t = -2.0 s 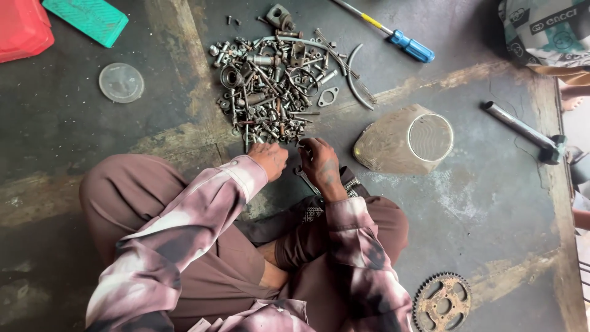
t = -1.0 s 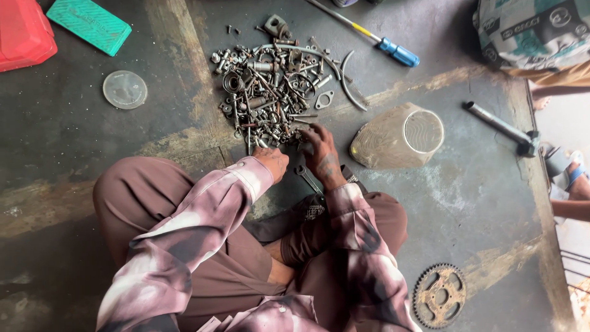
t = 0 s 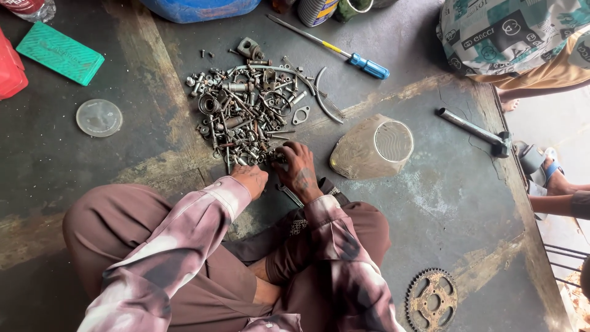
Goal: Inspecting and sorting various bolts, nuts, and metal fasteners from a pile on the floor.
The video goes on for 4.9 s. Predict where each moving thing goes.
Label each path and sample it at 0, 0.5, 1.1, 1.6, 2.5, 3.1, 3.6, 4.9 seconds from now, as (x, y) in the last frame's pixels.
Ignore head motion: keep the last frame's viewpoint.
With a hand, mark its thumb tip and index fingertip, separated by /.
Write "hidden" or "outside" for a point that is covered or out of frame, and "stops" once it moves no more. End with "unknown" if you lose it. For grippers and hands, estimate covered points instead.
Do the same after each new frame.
left hand: (258, 180)/(260, 184) (260, 190)/(261, 190) (273, 179)/(269, 173) (269, 170)/(262, 165) (260, 152)/(262, 149) (262, 140)/(267, 147) (265, 141)/(272, 156) (264, 130)/(264, 145)
right hand: (275, 165)/(278, 149) (283, 166)/(280, 153) (290, 172)/(295, 148) (284, 174)/(274, 168) (277, 174)/(267, 170) (274, 180)/(272, 169) (281, 162)/(280, 149) (270, 181)/(260, 176)

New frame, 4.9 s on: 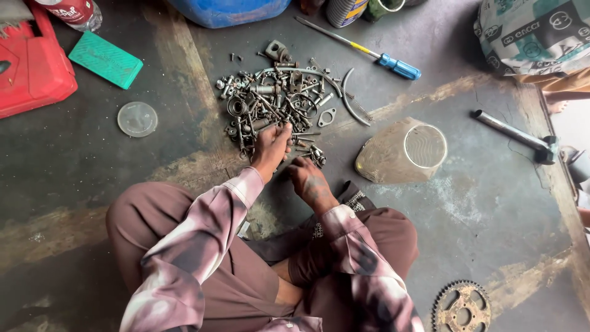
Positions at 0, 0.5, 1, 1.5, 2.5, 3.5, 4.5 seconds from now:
handful of small nuts and bolts: hidden hidden (290, 159) (283, 142) hidden (283, 154) (295, 160)
left hand: (290, 125)/(289, 140) (296, 132)/(302, 148) (292, 131)/(303, 152) (279, 117)/(289, 136) (284, 127)/(290, 143) (287, 129)/(291, 145) (295, 142)/(304, 155)
right hand: (294, 176)/(285, 171) (297, 177)/(291, 170) (313, 155)/(315, 151) (313, 163)/(308, 156) (424, 150)/(436, 147) (312, 165)/(311, 157) (325, 159)/(326, 139)

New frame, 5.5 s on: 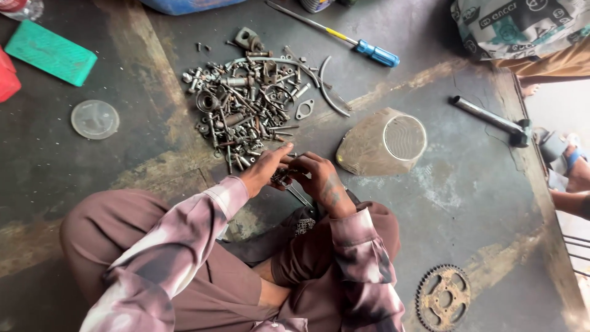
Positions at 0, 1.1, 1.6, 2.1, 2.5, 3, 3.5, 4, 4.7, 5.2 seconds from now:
handful of small nuts and bolts: (279, 177) (286, 170) (284, 173) (288, 167) (290, 168) (290, 165) (286, 164) stops
long steel bolt: hidden hidden hidden hidden (295, 167) (298, 163) (408, 152) hidden hidden hidden
left hand: (290, 144)/(298, 167) (293, 140)/(300, 153) (295, 143)/(304, 159) (294, 137)/(301, 152) (291, 138)/(300, 153) (282, 136)/(298, 149) stops
right hand: (296, 176)/(292, 164) (312, 166)/(310, 157) (294, 180)/(289, 164) (390, 146)/(407, 147) (349, 157)/(358, 157) (297, 178)/(298, 149) (388, 153)/(430, 162) (356, 155)/(375, 154) (287, 177)/(293, 154) (294, 171)/(293, 155)

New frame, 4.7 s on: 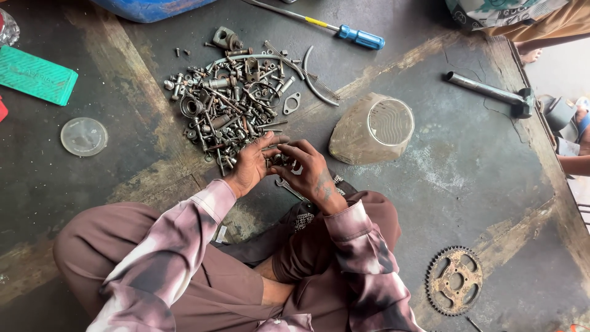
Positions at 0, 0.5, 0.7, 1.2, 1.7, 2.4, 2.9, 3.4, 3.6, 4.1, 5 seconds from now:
left hand: (267, 133)/(288, 140) (265, 133)/(285, 138) (268, 132)/(287, 143) (285, 153)/(288, 147) (282, 150)/(286, 147) (278, 148)/(282, 148) (259, 130)/(260, 139) (258, 121)/(258, 129) (266, 130)/(266, 133) (277, 145)/(277, 143) (269, 143)/(263, 147)
right hand: (275, 171)/(279, 147) (282, 164)/(279, 148) (287, 159)/(284, 149) (297, 149)/(295, 141) (371, 138)/(378, 139) (283, 158)/(289, 135) (280, 159)/(273, 146) (270, 172)/(263, 158) (273, 169)/(265, 155) (284, 152)/(285, 136) (291, 149)/(289, 135)

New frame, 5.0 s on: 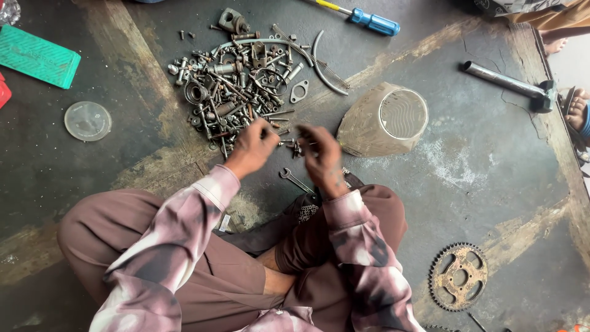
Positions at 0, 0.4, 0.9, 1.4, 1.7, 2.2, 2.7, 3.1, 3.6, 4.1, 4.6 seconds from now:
left hand: (274, 136)/(269, 139) (281, 131)/(279, 135) (284, 131)/(289, 137) (278, 125)/(294, 124) (280, 128)/(296, 127) (277, 136)/(292, 130) (290, 142)/(298, 143) (297, 149)/(296, 134) (297, 148)/(296, 129) (296, 143)/(294, 130) (294, 142)/(293, 130)
right hand: (297, 142)/(295, 127) (309, 137)/(306, 126) (299, 139)/(296, 135) (420, 121)/(429, 114) (397, 120)/(424, 111) (282, 166)/(284, 144) (302, 144)/(298, 133) (302, 142)/(296, 135) (304, 139)/(296, 141) (302, 138)/(294, 137) (302, 139)/(295, 135)

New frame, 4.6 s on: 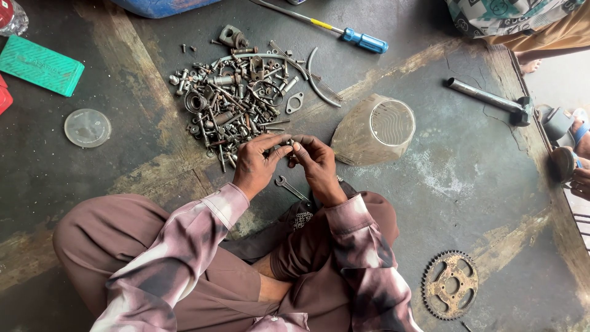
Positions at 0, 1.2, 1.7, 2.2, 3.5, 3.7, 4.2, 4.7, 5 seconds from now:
silver flanged nut: (290, 143) (285, 144) (286, 148) (283, 149) hidden hidden (286, 154) (382, 134) hidden
left hand: (289, 148)/(287, 136) (285, 150)/(282, 142) (285, 155)/(283, 144) (287, 153)/(280, 144) (287, 155)/(280, 160) (287, 153)/(276, 165) (274, 147)/(273, 170) (259, 132)/(272, 152) (249, 125)/(268, 141)
right hand: (296, 145)/(289, 141) (290, 151)/(292, 141) (290, 157)/(289, 140) (289, 159)/(287, 146) (285, 163)/(289, 154) (285, 163)/(288, 155) (286, 165)/(287, 153) (374, 140)/(384, 137) (353, 144)/(356, 143)

